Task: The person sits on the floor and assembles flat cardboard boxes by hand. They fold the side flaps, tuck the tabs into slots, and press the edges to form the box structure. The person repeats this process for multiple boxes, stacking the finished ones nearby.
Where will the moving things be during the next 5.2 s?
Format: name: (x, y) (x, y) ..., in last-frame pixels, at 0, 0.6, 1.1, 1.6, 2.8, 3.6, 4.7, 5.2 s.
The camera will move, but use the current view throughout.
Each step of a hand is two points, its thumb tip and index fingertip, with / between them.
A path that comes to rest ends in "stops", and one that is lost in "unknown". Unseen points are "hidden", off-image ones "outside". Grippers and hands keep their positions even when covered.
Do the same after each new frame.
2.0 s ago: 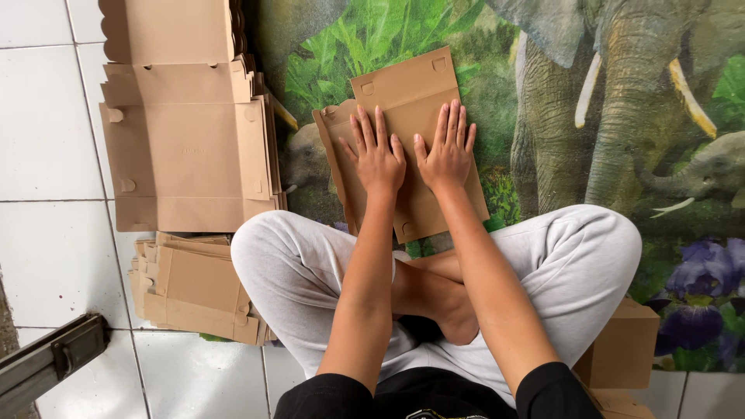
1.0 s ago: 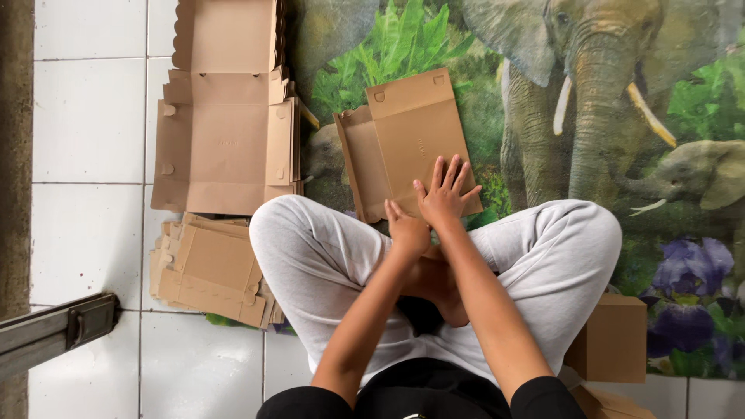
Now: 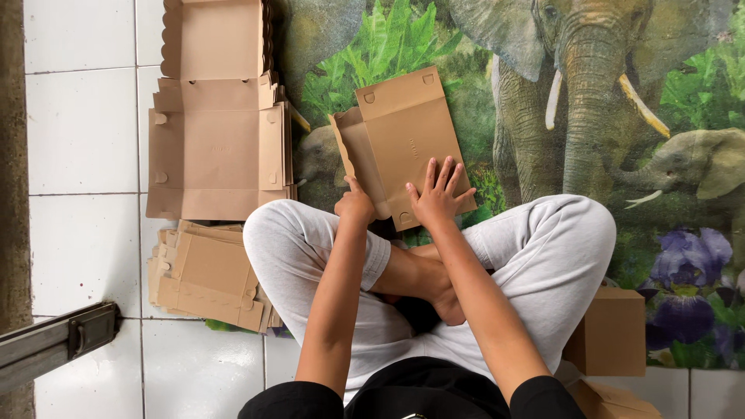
brown cardboard box with scalloped lid: (404, 149) (411, 142) (412, 141) (411, 141) (455, 111) (428, 149) stops
left hand: (364, 204)/(347, 180) (380, 177)/(358, 155) (372, 144)/(355, 116) (366, 144)/(352, 122) (373, 136)/(358, 126) (419, 166)/(435, 155) (415, 167)/(424, 142) (412, 145)/(409, 119)
right hand: (409, 185)/(433, 160) (412, 183)/(436, 160) (407, 180)/(433, 157) (386, 188)/(410, 152) (521, 144)/(526, 134) (388, 225)/(387, 223) (420, 178)/(429, 156) (419, 146)/(432, 124)

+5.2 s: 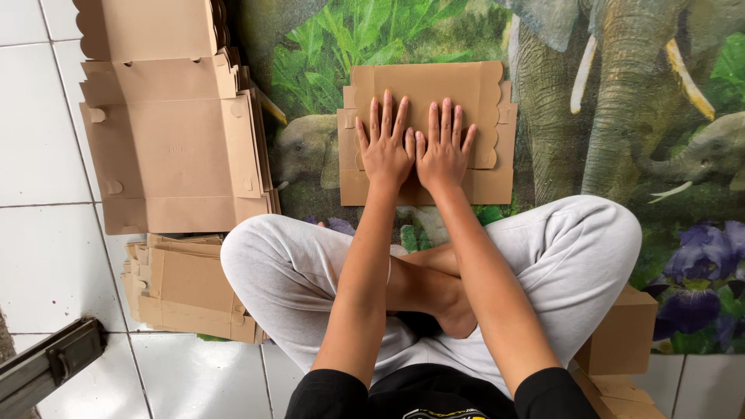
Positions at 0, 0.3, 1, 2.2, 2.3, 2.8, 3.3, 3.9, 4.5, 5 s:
left hand: (410, 132)/(406, 100) (411, 108)/(407, 77) (410, 80)/(405, 48) (401, 84)/(396, 54) (416, 84)/(413, 55) (390, 92)/(380, 62) (406, 133)/(397, 103) (409, 156)/(400, 129) (402, 151)/(390, 123) (401, 165)/(359, 150)
right hand: (419, 133)/(434, 105) (420, 113)/(430, 82) (421, 87)/(436, 54) (427, 88)/(445, 55) (420, 88)/(422, 59) (441, 92)/(464, 62) (423, 133)/(444, 102) (417, 154)/(436, 127) (420, 147)/(449, 119) (431, 170)/(482, 151)

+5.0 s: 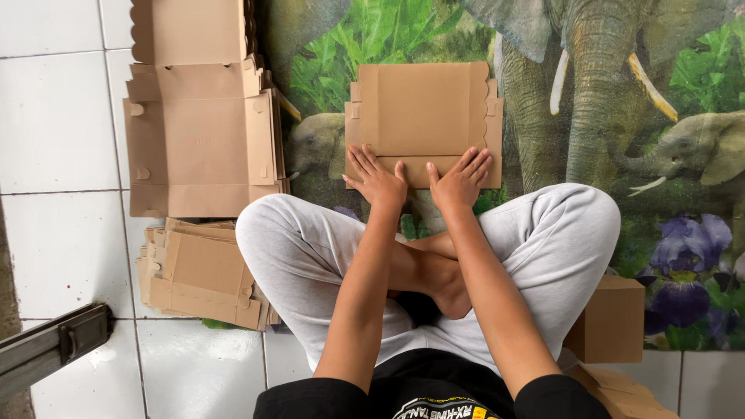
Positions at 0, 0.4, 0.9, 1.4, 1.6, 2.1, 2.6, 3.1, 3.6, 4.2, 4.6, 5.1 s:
brown cardboard box with scalloped lid: (424, 127) (423, 127) (436, 83) (437, 75) (438, 69) (436, 78) (436, 78) (435, 84) (438, 82) (438, 72) stops
left hand: (402, 162)/(363, 148) (424, 190)/(418, 165) (415, 149)/(418, 115) (392, 155)/(392, 150) (406, 174)/(394, 160) (385, 167)/(351, 144) (373, 161)/(344, 142) (378, 170)/(361, 148) (380, 168)/(372, 154) (383, 144)/(378, 137) (382, 141)/(372, 141) (382, 138)/(367, 129)
right hand: (429, 166)/(474, 149) (440, 197)/(453, 170) (431, 192)/(443, 167) (452, 182)/(473, 137) (467, 171)/(464, 162) (463, 183)/(483, 160) (460, 185)/(482, 162) (464, 183)/(491, 144) (470, 175)/(491, 151) (480, 162)/(485, 156) (482, 159)/(489, 152) (476, 151)/(515, 145)

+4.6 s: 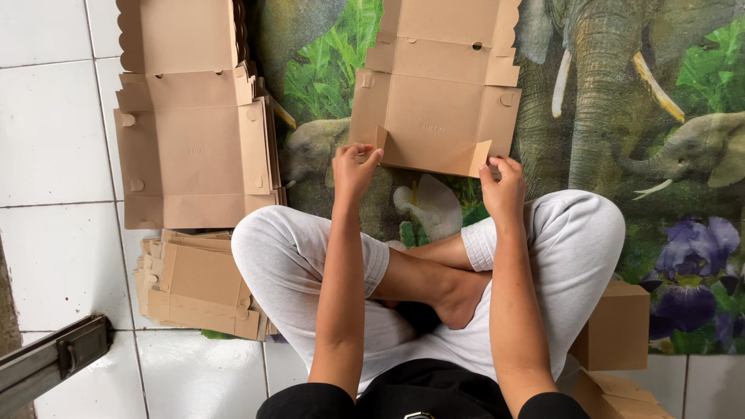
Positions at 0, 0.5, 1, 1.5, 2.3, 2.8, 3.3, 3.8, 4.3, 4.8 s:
brown cardboard box with scalloped lid: (439, 81) (441, 80) (438, 79) (401, 96) stops
left hand: (381, 151)/(371, 151) (380, 149)/(365, 138) (372, 151)/(373, 149) (357, 168)/(343, 137) (444, 199)/(443, 192) (439, 193)/(438, 196) (438, 192)/(438, 196) (442, 193)/(439, 186) stops
right hand: (483, 167)/(490, 159) (477, 159)/(517, 151) (471, 158)/(479, 158) (440, 185)/(445, 186) (437, 186)/(443, 187) (452, 192)/(451, 195) (450, 188)/(448, 194) (446, 188)/(444, 193) (444, 191)/(446, 193) (443, 192)/(448, 187)

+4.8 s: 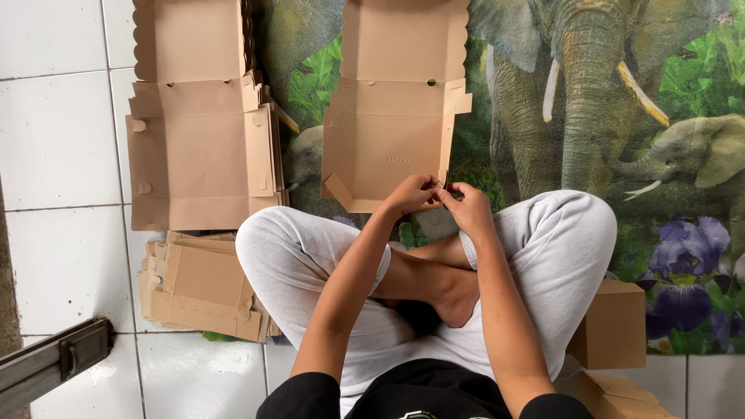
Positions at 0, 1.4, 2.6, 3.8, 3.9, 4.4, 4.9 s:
brown cardboard box with scalloped lid: (397, 104) (413, 109) (418, 103) (417, 105) (417, 106) (413, 121) (418, 122)
left hand: (440, 190)/(441, 189) (346, 197)/(344, 201) (377, 192)/(373, 194) (372, 192)/(365, 170) (371, 194)/(364, 169) (364, 161)/(331, 148) (363, 138)/(367, 134)
right hand: (441, 190)/(446, 186) (360, 212)/(372, 205) (381, 194)/(381, 193) (377, 196)/(378, 198) (380, 197)/(380, 199) (467, 156)/(489, 132) (472, 146)/(484, 131)

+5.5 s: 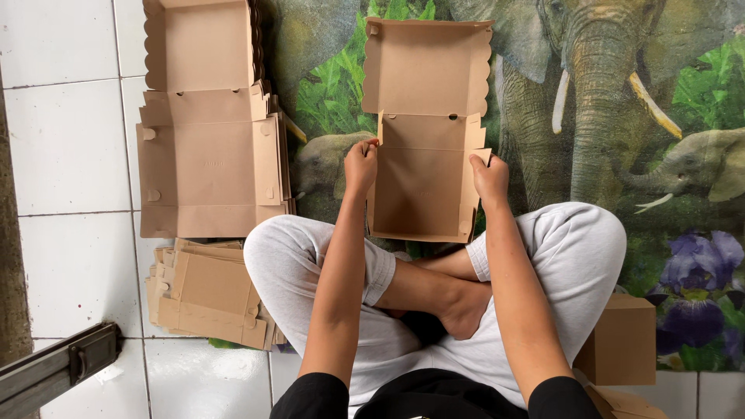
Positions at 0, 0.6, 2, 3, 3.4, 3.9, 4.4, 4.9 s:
brown cardboard box with scalloped lid: (425, 132) (424, 133) (417, 140) (410, 142) (409, 147) (413, 151) stops
left hand: (370, 146)/(377, 142) (369, 146)/(379, 141) (376, 123)/(375, 132) (451, 172)/(441, 169) (445, 176)/(438, 175) (444, 177)/(438, 179) stops
right hand: (474, 156)/(475, 156) (471, 158)/(469, 155) (477, 141)/(468, 141) (449, 151)/(444, 154) (435, 159)/(440, 151) (451, 180)/(453, 179) stops

